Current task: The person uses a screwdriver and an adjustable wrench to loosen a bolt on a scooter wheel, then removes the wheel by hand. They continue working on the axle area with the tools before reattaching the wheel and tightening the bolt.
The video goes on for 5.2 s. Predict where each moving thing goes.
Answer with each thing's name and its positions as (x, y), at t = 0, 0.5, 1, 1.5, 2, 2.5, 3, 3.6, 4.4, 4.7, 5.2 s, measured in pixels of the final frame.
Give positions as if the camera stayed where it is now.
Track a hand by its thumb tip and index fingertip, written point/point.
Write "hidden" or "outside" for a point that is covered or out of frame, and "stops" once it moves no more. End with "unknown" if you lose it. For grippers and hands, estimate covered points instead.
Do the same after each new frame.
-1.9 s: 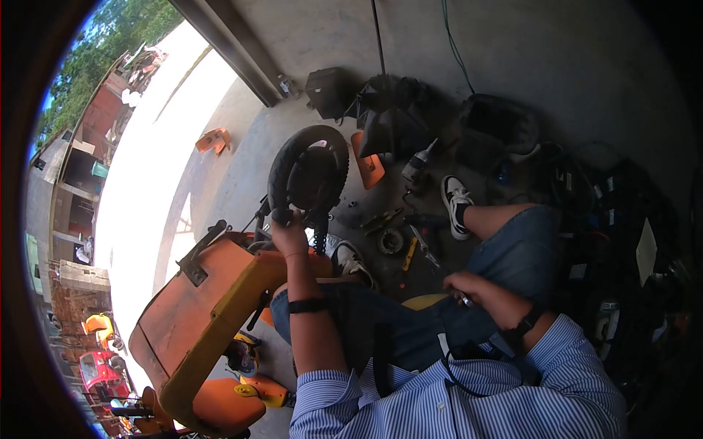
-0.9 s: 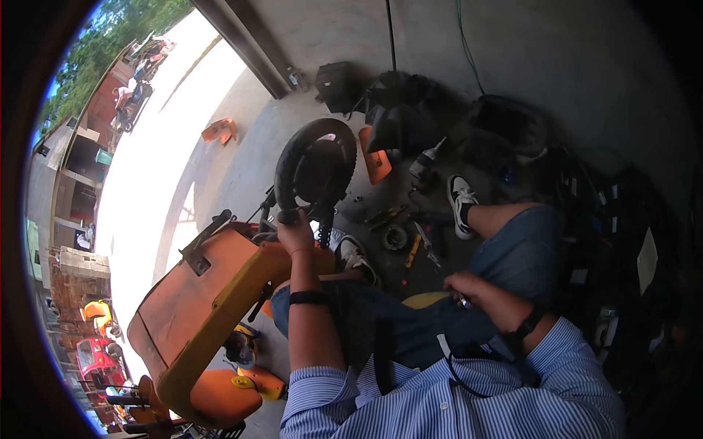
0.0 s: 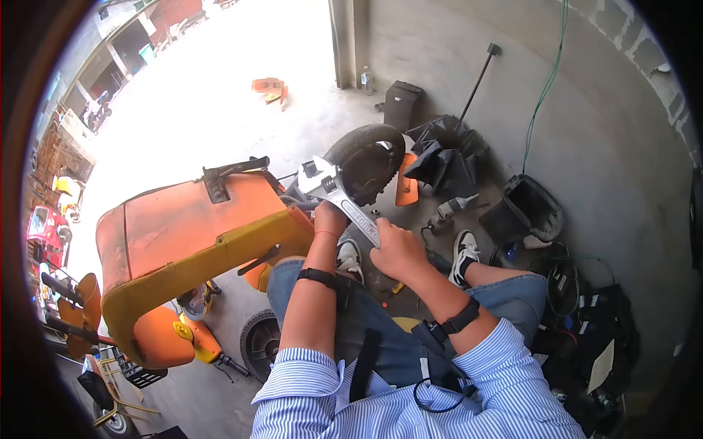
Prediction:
large silver adjustable wrench: (351, 211) (353, 194) (408, 212) (461, 244) (453, 252) (439, 259) (438, 258) (437, 261) (438, 262) (445, 260) (444, 260)
long black-handled screwdriver: (331, 196) (335, 198) (340, 198) (343, 193) (329, 178) (374, 175) (383, 171) (370, 171) (395, 178) (389, 175) (388, 177)
left hand: (349, 197)/(343, 194) (350, 200)/(344, 194) (351, 198)/(345, 197) (357, 179)/(352, 190) (329, 151)/(334, 167) (376, 167)/(371, 159) (392, 172)/(388, 161) (379, 169)/(372, 160) (404, 178)/(398, 167) (398, 177)/(391, 167) (395, 179)/(392, 167)
right hand: (377, 249)/(381, 226) (374, 239)/(382, 226) (422, 253)/(423, 245) (455, 255)/(456, 259) (449, 261)/(451, 265) (431, 260)/(430, 264) (430, 260)/(428, 264) (430, 262)/(427, 267) (429, 262)/(428, 268) (436, 260)/(434, 267) (436, 262)/(435, 268)

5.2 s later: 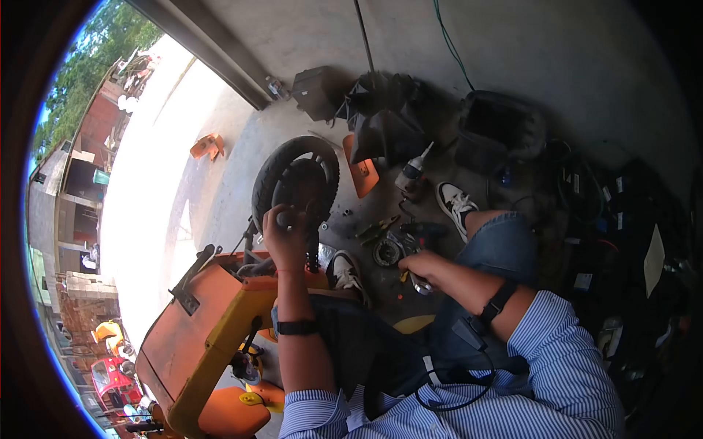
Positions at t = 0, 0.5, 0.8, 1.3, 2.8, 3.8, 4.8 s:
left hand: (300, 216)/(288, 208) (300, 216)/(288, 208) (296, 214)/(289, 209) (288, 219)/(282, 216) (299, 215)/(292, 214) (305, 222)/(300, 219) (299, 208)/(292, 206)

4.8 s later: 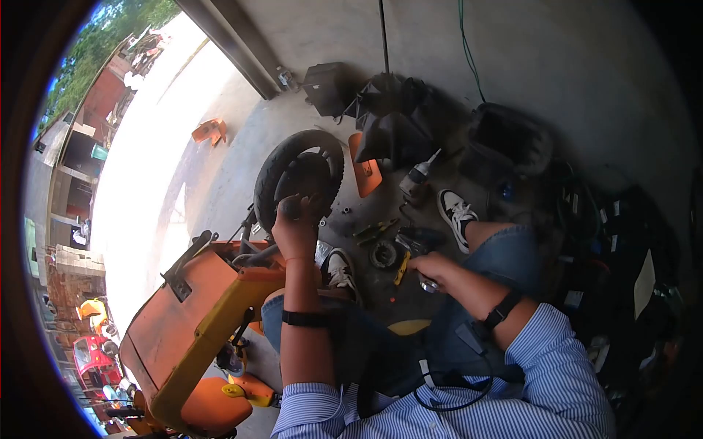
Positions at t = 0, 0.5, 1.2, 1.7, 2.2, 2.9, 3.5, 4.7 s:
long black-handled screwdriver: (295, 209) (303, 212) (295, 208) (343, 215) (362, 217) (386, 224) (366, 217) (354, 207)
left hand: (306, 201)/(300, 199) (312, 204)/(306, 203) (304, 199)/(301, 199) (356, 222)/(352, 210) (379, 229)/(382, 222) (408, 231)/(410, 224) (382, 230)/(387, 224) (362, 215)/(361, 200)

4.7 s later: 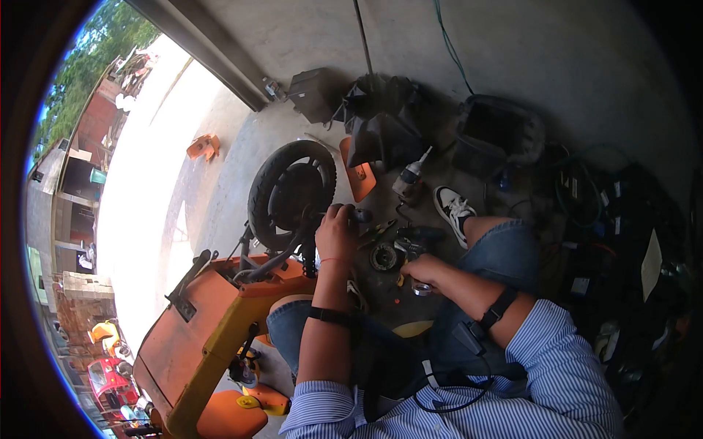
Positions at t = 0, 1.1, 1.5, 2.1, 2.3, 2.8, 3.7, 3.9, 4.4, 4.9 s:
large silver adjustable wrench: (414, 261) (410, 262) (413, 262) (414, 260) (414, 261) (414, 262) (411, 262) (412, 262) (412, 263) (374, 196)
long black-handled screwdriver: (344, 216) (352, 220) (352, 221) (341, 218) (349, 217) (353, 221) (347, 221) (344, 220) (326, 217) (304, 227)
left hand: (353, 224)/(351, 209) (365, 225)/(366, 212) (362, 226)/(364, 214) (351, 223)/(351, 211) (357, 222)/(355, 209) (368, 230)/(367, 217) (359, 227)/(360, 215) (357, 225)/(358, 214) (333, 218)/(335, 210) (322, 223)/(318, 209)
right hand: (401, 270)/(405, 278) (399, 271)/(402, 279) (401, 273)/(404, 279) (401, 273)/(405, 279) (401, 272)/(404, 278) (401, 273)/(408, 279) (399, 274)/(405, 279) (399, 275)/(407, 279) (401, 269)/(405, 275) (387, 260)/(387, 230)

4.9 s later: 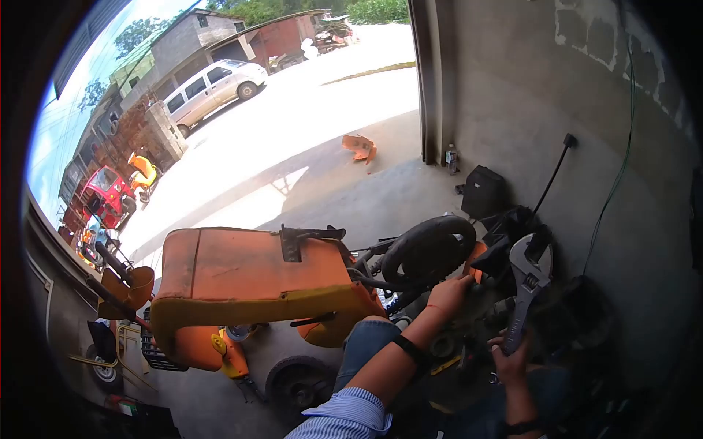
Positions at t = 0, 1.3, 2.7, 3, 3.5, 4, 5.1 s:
large silver adjustable wrench: (523, 301) (484, 313) (494, 304) (504, 303) (511, 308) (508, 318) (484, 347)
long black-handled screwdriver: (454, 285) (457, 292) (458, 294) (462, 300) (460, 298) (462, 301) (466, 298)
left hand: (469, 292)/(472, 281) (470, 301)/(475, 293) (465, 309)/(471, 300) (469, 312)/(472, 301) (466, 309)/(473, 300) (466, 315)/(475, 306) (480, 312)/(482, 299)
right hand: (500, 343)/(511, 326) (475, 339)/(474, 339) (476, 323)/(476, 332) (484, 320)/(481, 329) (491, 323)/(489, 329) (492, 324)/(489, 333) (476, 344)/(476, 347)

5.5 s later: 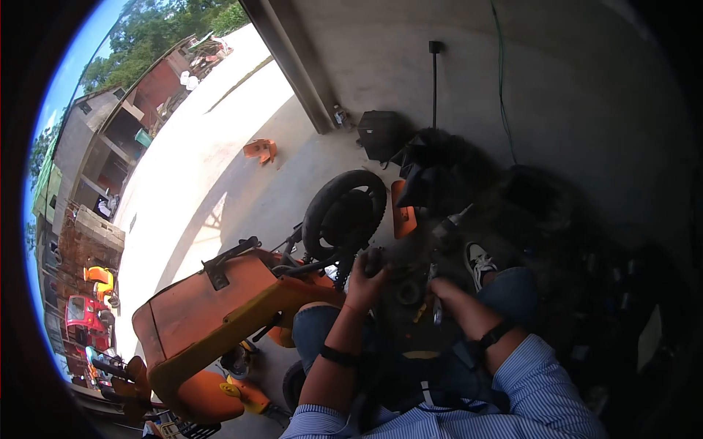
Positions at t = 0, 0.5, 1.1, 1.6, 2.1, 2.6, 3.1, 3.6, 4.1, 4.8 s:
long black-handled screwdriver: (371, 261) (367, 260) (378, 266) (379, 266) (381, 267) (389, 266) (387, 263) (388, 262) (392, 265) (397, 268)
left hand: (385, 268)/(373, 254) (373, 258)/(374, 257) (393, 268)/(389, 262) (393, 271)/(389, 262) (393, 274)/(386, 261) (400, 277)/(396, 260) (405, 279)/(402, 262) (405, 279)/(403, 263) (411, 284)/(414, 270) (416, 286)/(418, 277)

